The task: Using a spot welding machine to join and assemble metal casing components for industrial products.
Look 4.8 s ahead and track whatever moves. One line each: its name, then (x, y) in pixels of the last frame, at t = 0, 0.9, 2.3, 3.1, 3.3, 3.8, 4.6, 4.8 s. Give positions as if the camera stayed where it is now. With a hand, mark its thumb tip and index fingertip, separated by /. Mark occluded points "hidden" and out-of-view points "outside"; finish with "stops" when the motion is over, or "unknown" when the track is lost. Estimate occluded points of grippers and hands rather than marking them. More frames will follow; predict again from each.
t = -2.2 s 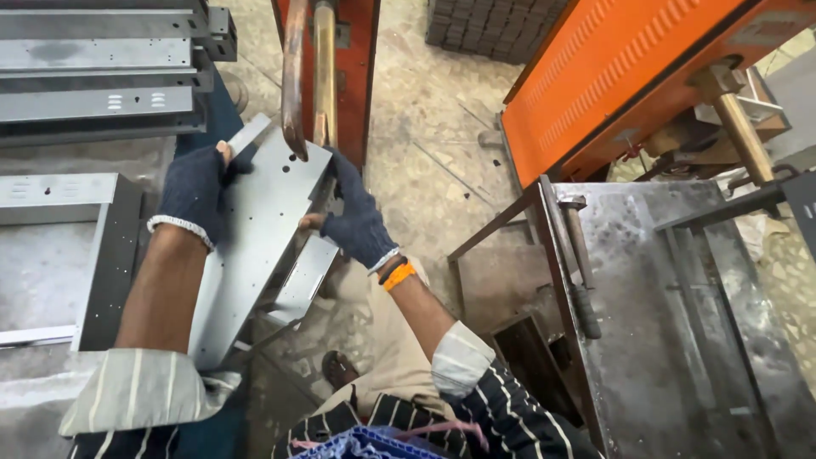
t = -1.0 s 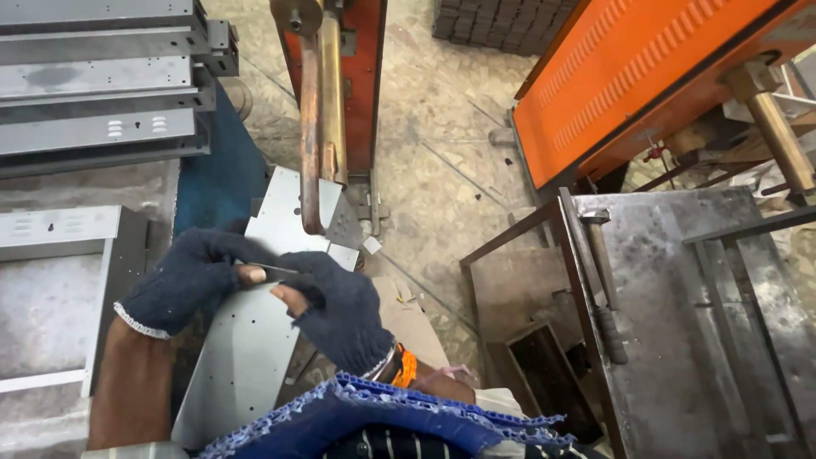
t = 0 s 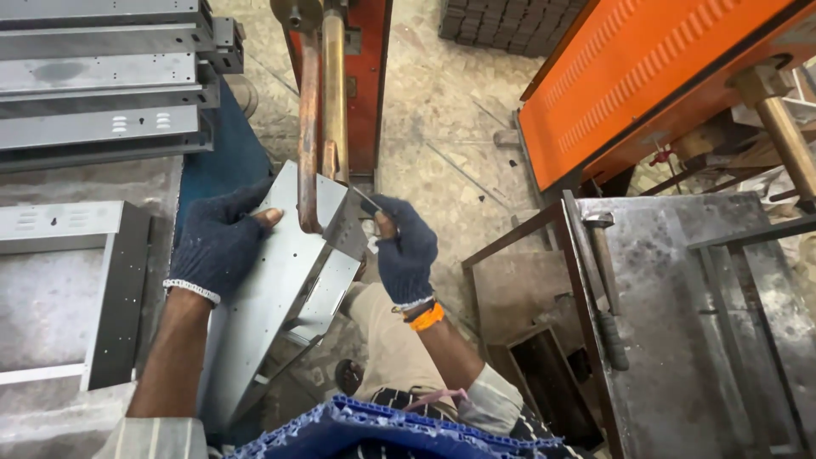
grey sheet-metal casing frame: (274, 293) (276, 298) (263, 311) (263, 319) (261, 321) (258, 318) (259, 312) (259, 301)
small flat metal strip: (366, 200) (353, 192) hidden (345, 215) hidden hidden hidden hidden
left hand: (275, 214)/(268, 184) (278, 217)/(271, 188) (265, 225)/(259, 203) (265, 237)/(259, 212) (263, 240)/(258, 217) (264, 235)/(261, 213) (263, 230)/(254, 207) (265, 220)/(259, 200)
right hand: (378, 212)/(372, 200) (349, 190)/(337, 181) (305, 251)/(337, 195) (338, 216)/(331, 203) (337, 218)/(331, 203) (298, 269)/(329, 205) (306, 256)/(336, 200) (310, 250)/(336, 193)

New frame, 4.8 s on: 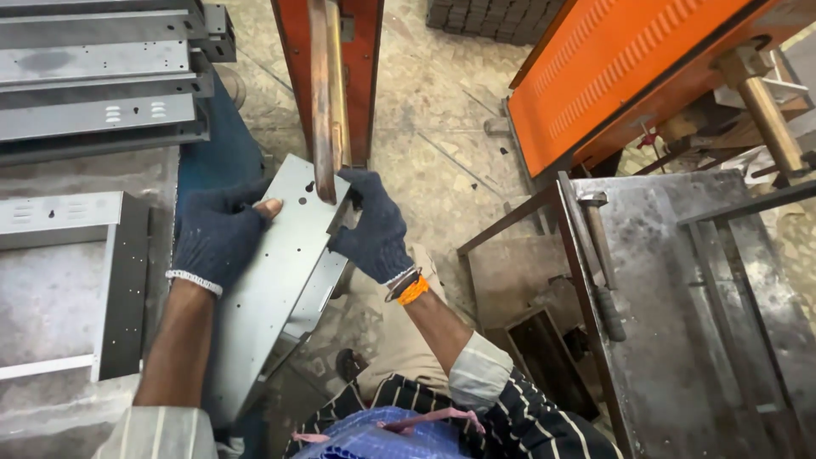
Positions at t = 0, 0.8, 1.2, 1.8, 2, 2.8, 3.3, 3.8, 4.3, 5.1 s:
grey sheet-metal casing frame: (274, 283) (272, 262) (237, 270) (248, 279) (253, 297) (334, 357) (385, 331) (496, 300) (705, 370) (776, 346)
small flat metal strip: hidden hidden hidden hidden hidden hidden (462, 244) (529, 213) (612, 187) (681, 201)
left hand: (275, 203)/(267, 184) (275, 193)/(266, 173) (266, 188)/(256, 175) (268, 188)/(262, 182) (273, 193)/(269, 196) (377, 255)/(347, 216) (465, 256)/(448, 260) (539, 221)/(527, 208) (617, 186)/(605, 191) (700, 208)/(677, 217)
right hand: (320, 232)/(344, 173) (324, 231)/(344, 172) (331, 245)/(340, 184) (356, 246)/(347, 189) (361, 232)/(353, 201) (425, 247)/(419, 238) (483, 330)/(481, 294) (516, 327)/(541, 319) (730, 313)/(771, 317) (767, 253)/(795, 254)

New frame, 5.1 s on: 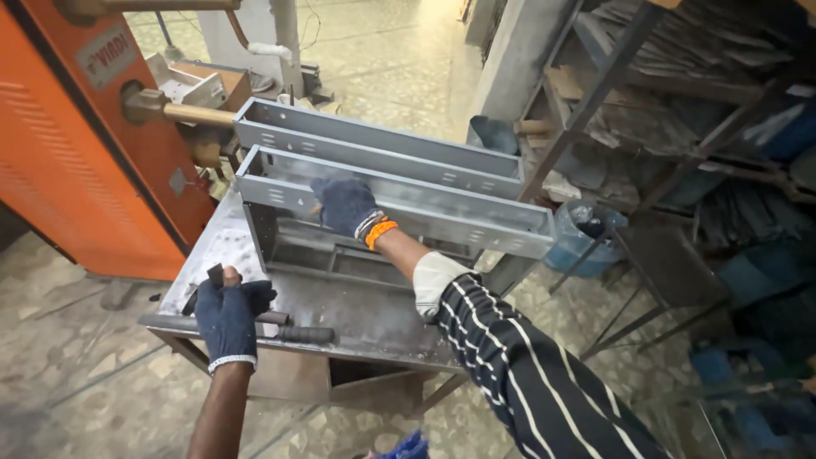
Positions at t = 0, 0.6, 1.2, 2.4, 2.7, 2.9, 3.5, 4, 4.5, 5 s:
grey sheet-metal casing frame: (389, 236) (387, 241) (381, 239) (366, 213) (353, 192) (353, 187) (355, 174) (353, 177) (359, 185) (366, 179)
grey sheet-metal casing frame: (389, 179) (389, 179) (389, 179) (387, 170) (370, 156) (363, 154) (366, 143) (355, 147) stops
small flat metal strip: (216, 275) (205, 286) (227, 289) (255, 271) (274, 262) (274, 261) (263, 263) (270, 261) (243, 278) (251, 274)
left hand: (227, 267)/(237, 278) (214, 278)/(227, 285) (237, 281)/(249, 287) (263, 263)/(273, 275) (283, 256)/(292, 270) (283, 255)/(289, 265) (272, 256)/(280, 267) (278, 255)/(284, 266) (252, 271)/(260, 278) (260, 267)/(269, 281)
right hand: (311, 209)/(319, 192) (340, 221)/(349, 206) (331, 224)/(337, 214) (366, 203)/(379, 144) (346, 183)/(357, 125) (345, 172)/(351, 115) (347, 160)/(352, 106) (342, 165)/(340, 142) (342, 171)/(346, 149) (354, 157)/(345, 136)

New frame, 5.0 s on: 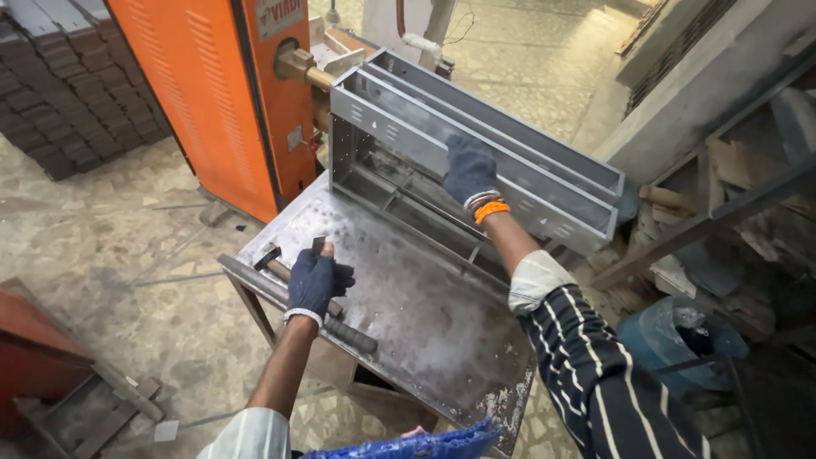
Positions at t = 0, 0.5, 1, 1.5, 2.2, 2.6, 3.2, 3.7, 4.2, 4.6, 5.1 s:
grey sheet-metal casing frame: (456, 194) (369, 238) stops
small flat metal strip: (319, 245) (234, 303) outside outside outside hidden hidden hidden outside outside hidden
left hand: (328, 242)/(331, 257) (244, 297)/(244, 311) outside outside outside outside outside outside outside outside outside
right hand: (452, 167)/(450, 145) (313, 248)/(302, 219) outside outside outside (147, 448)/(127, 453) outside outside outside outside outside

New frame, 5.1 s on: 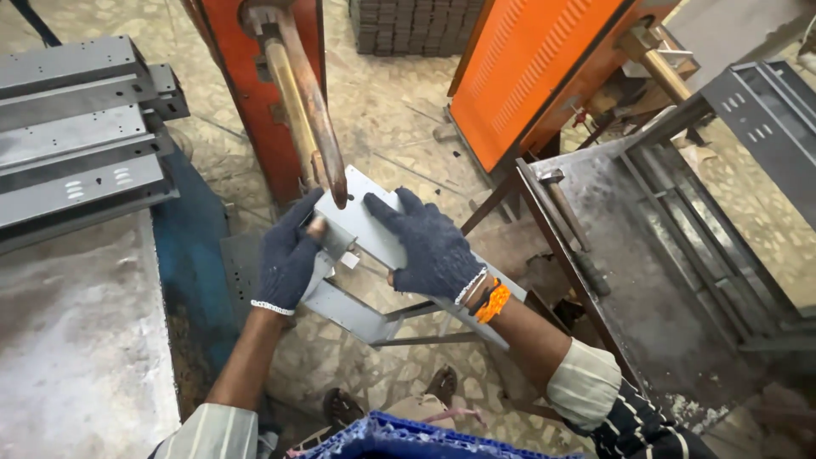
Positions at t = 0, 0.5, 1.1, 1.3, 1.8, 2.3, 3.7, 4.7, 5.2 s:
grey sheet-metal casing frame: (402, 268) (401, 270) (405, 259) (402, 260) (406, 264) (410, 265) (410, 259) (424, 245) (422, 232)
small flat metal strip: hidden hidden hidden hidden hidden hidden (326, 223) (340, 236) (343, 236)
left hand: (317, 222)/(317, 194) (341, 220)/(325, 197) (323, 220)/(314, 192) (316, 216)/(316, 187) (308, 210)/(308, 192) (314, 212)/(314, 194) (358, 230)/(313, 203) (368, 239)/(319, 206) (369, 237)/(318, 209)
right hand: (397, 281)/(370, 196) (390, 283)/(370, 199) (394, 282)/(367, 198) (393, 277)/(364, 197) (385, 271)/(358, 197) (390, 277)/(364, 200) (391, 275)/(368, 199) (404, 269)/(372, 201) (401, 258)/(370, 199)

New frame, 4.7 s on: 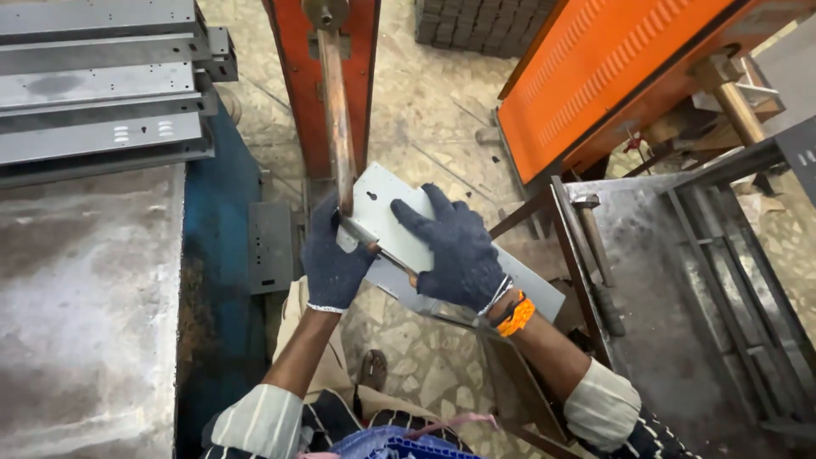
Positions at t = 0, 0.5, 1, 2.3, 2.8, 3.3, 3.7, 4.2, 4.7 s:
grey sheet-metal casing frame: (440, 261) (441, 249) (445, 245) (429, 290) (437, 310) (461, 360) (440, 329) (352, 317) (376, 330)
small flat metal strip: (358, 233) (361, 234) (363, 238) (352, 243) (360, 273) (353, 263) (327, 241) (453, 271) (383, 264)
left hand: (386, 241)/(343, 199) (387, 239)/(342, 201) (389, 242)/(337, 210) (379, 257)/(340, 208) (382, 288)/(352, 230) (352, 287)/(346, 285) (314, 261)/(322, 266) (432, 296)/(425, 293) (321, 304)/(310, 266)
right hand: (416, 279)/(396, 205) (415, 267)/(395, 203) (432, 264)/(390, 200) (393, 301)/(402, 215) (392, 308)/(448, 218) (419, 349)/(463, 257) (542, 394)/(639, 271) (423, 350)/(426, 320) (421, 327)/(434, 326)

